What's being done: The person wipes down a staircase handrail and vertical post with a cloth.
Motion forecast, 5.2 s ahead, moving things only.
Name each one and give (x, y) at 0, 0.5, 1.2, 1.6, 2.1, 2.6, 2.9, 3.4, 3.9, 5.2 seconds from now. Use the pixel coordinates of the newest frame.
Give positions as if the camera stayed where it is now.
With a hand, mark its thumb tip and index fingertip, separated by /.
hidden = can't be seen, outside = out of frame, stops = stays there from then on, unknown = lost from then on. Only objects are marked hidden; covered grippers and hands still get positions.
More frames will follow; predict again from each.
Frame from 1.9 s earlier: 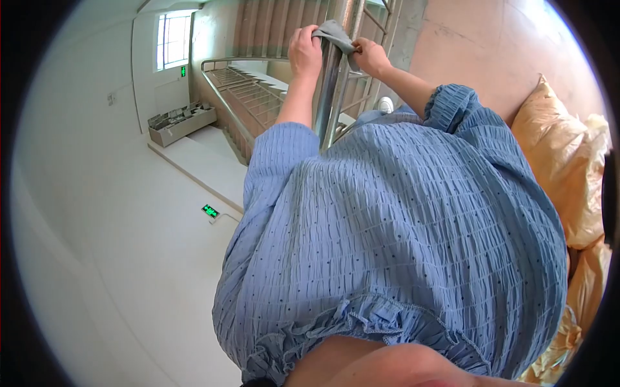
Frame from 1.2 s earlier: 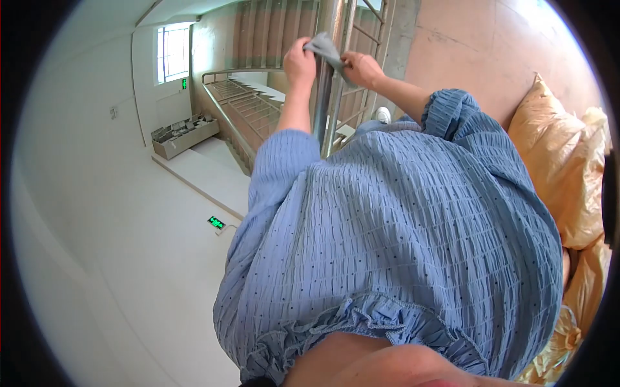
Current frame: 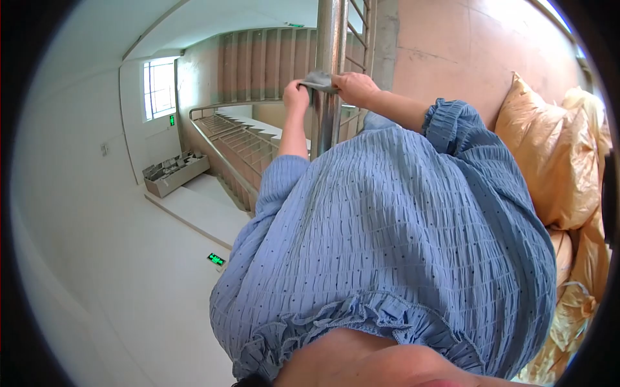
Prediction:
gray cleaning cloth: (319, 81) (334, 57) (342, 72) (332, 66) (317, 61) (310, 58) (310, 62) (323, 53) (319, 64) (317, 55)
left hand: (301, 83)/(302, 81) (316, 56)/(317, 52) (329, 78)/(329, 68) (318, 69)/(321, 58) (298, 68)/(300, 61) (295, 71)/(294, 66) (304, 71)/(304, 65) (304, 65)/(304, 57) (304, 74)/(307, 65) (316, 49)/(321, 46)
right hand: (341, 85)/(337, 83) (358, 73)/(355, 70) (357, 89)/(355, 83) (347, 82)/(344, 77) (336, 75)/(334, 69) (327, 65)/(324, 60) (327, 70)/(322, 65) (348, 65)/(346, 59) (340, 74)/(336, 68) (329, 70)/(324, 67)

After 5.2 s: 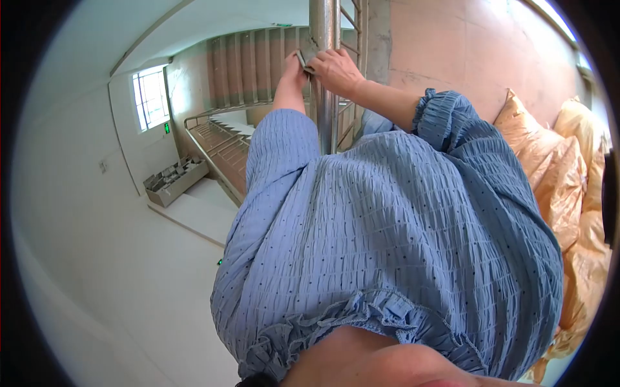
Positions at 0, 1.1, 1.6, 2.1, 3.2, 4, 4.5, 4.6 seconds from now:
gray cleaning cloth: (307, 56) (351, 49) (337, 55) (324, 86) (320, 72) (331, 48) (338, 60) (341, 68)
left hand: (306, 50)/(311, 46) (331, 58)/(333, 48) (317, 69)/(317, 60) (308, 100)/(306, 91) (301, 80)/(298, 74) (314, 57)/(316, 50) (319, 68)/(318, 62) (327, 78)/(328, 73)
right hand: (320, 70)/(315, 68) (374, 56)/(372, 51) (360, 63)/(359, 58) (349, 83)/(349, 79) (345, 77)/(343, 72) (347, 53)/(342, 45) (359, 65)/(359, 59) (358, 71)/(356, 64)

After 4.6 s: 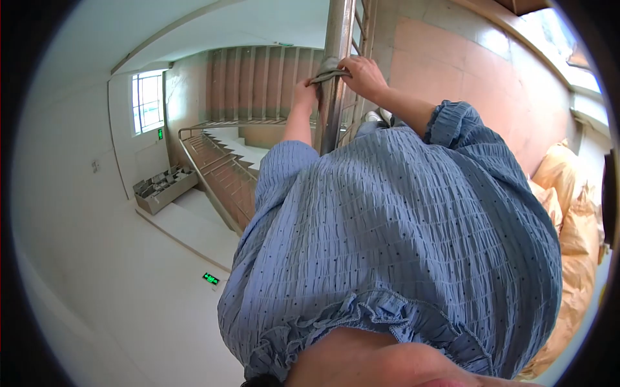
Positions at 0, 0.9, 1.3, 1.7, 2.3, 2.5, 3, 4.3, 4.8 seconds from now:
gray cleaning cloth: (327, 71) (342, 56) (337, 61) (327, 76) (323, 70) (327, 61) (322, 45) (342, 62) (327, 64)
left hand: (314, 81)/(315, 76) (320, 63)/(319, 58) (313, 69)/(314, 63) (308, 84)/(308, 77) (305, 80)/(304, 73) (312, 67)/(313, 59) (301, 60)/(301, 52) (324, 75)/(323, 67) (306, 74)/(307, 64)
right hand: (345, 73)/(343, 66) (367, 67)/(367, 62) (362, 76)/(362, 71) (352, 87)/(352, 82) (346, 77)/(347, 72) (341, 71)/(342, 64) (345, 54)/(345, 47) (364, 70)/(365, 64) (351, 71)/(349, 67)

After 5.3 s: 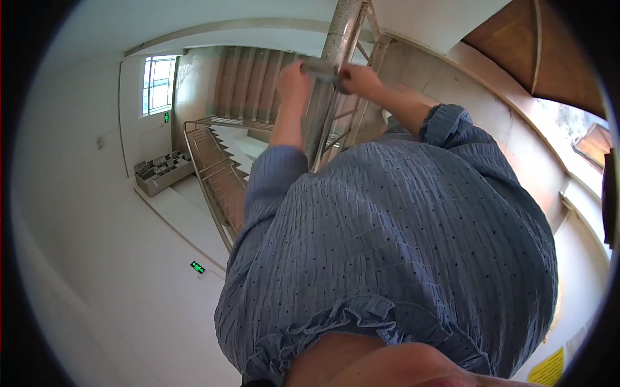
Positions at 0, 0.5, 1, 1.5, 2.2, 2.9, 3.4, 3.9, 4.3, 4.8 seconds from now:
gray cleaning cloth: (321, 71) (327, 71) (313, 91) (324, 76) (351, 53) (342, 65) (343, 62) (348, 50) (349, 30) (352, 37)
left hand: (302, 70)/(304, 63) (306, 82)/(307, 74) (296, 100)/(297, 94) (312, 77)/(317, 74) (331, 59)/(330, 51) (324, 73)/(325, 68) (322, 71)/(323, 66) (324, 56)/(327, 51) (328, 33)/(329, 29) (333, 44)/(332, 37)
right hand: (343, 80)/(343, 75) (349, 74)/(348, 66) (332, 96)/(330, 86) (342, 89)/(336, 82) (373, 65)/(373, 58) (363, 72)/(364, 65) (363, 70)/(363, 64) (366, 58)/(368, 53) (369, 45)/(370, 41) (370, 51)/(370, 46)

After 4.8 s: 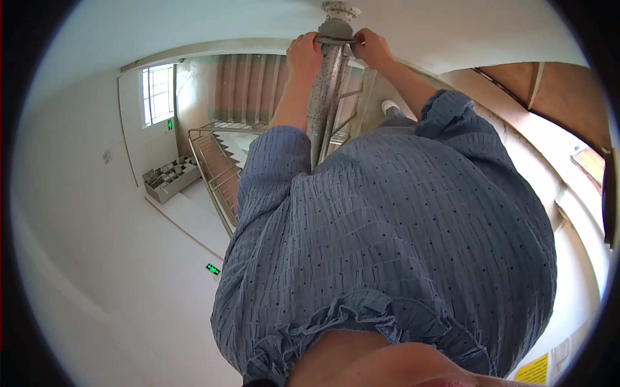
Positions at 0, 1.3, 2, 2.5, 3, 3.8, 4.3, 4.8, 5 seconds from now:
gray cleaning cloth: (335, 33) (322, 56) (325, 57) (331, 56) (325, 69) (322, 62) (321, 66) (312, 72) (309, 98)
left hand: (317, 42)/(315, 36) (307, 75)/(311, 68) (308, 73)/(313, 70) (307, 62)/(309, 55) (304, 74)/(305, 67) (295, 73)/(298, 67) (301, 82)/(303, 76) (291, 87)/(293, 78) (285, 107)/(288, 98)
right hand: (356, 45)/(355, 39) (333, 56)/(335, 48) (343, 57)/(342, 52) (353, 68)/(351, 62) (349, 88)/(345, 82) (347, 75)/(346, 69) (339, 74)/(340, 66) (340, 73)/(341, 66) (335, 104)/(336, 98)

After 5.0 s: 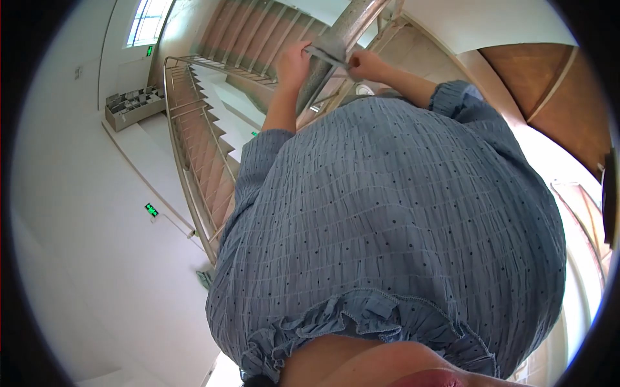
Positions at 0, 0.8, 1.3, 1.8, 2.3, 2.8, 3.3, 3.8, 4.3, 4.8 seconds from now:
gray cleaning cloth: (329, 50) (308, 47) (345, 34) (364, 47) (362, 47) (368, 40) (355, 53) (364, 44) (350, 49) (325, 45)
left hand: (303, 49)/(309, 41) (282, 51)/(286, 45) (319, 42)/(327, 37) (348, 38)/(356, 34) (341, 40)/(349, 35) (343, 39)/(349, 33) (326, 54)/(335, 49) (340, 45)/(347, 40) (327, 44)/(334, 38) (304, 57)/(308, 54)
right hand: (353, 67)/(355, 62) (334, 53)/(334, 47) (369, 37)/(369, 30) (372, 75)/(367, 71) (370, 72)/(362, 70) (381, 63)/(376, 64) (376, 70)/(375, 66) (381, 63)/(377, 58) (362, 72)/(359, 77) (346, 57)/(349, 56)

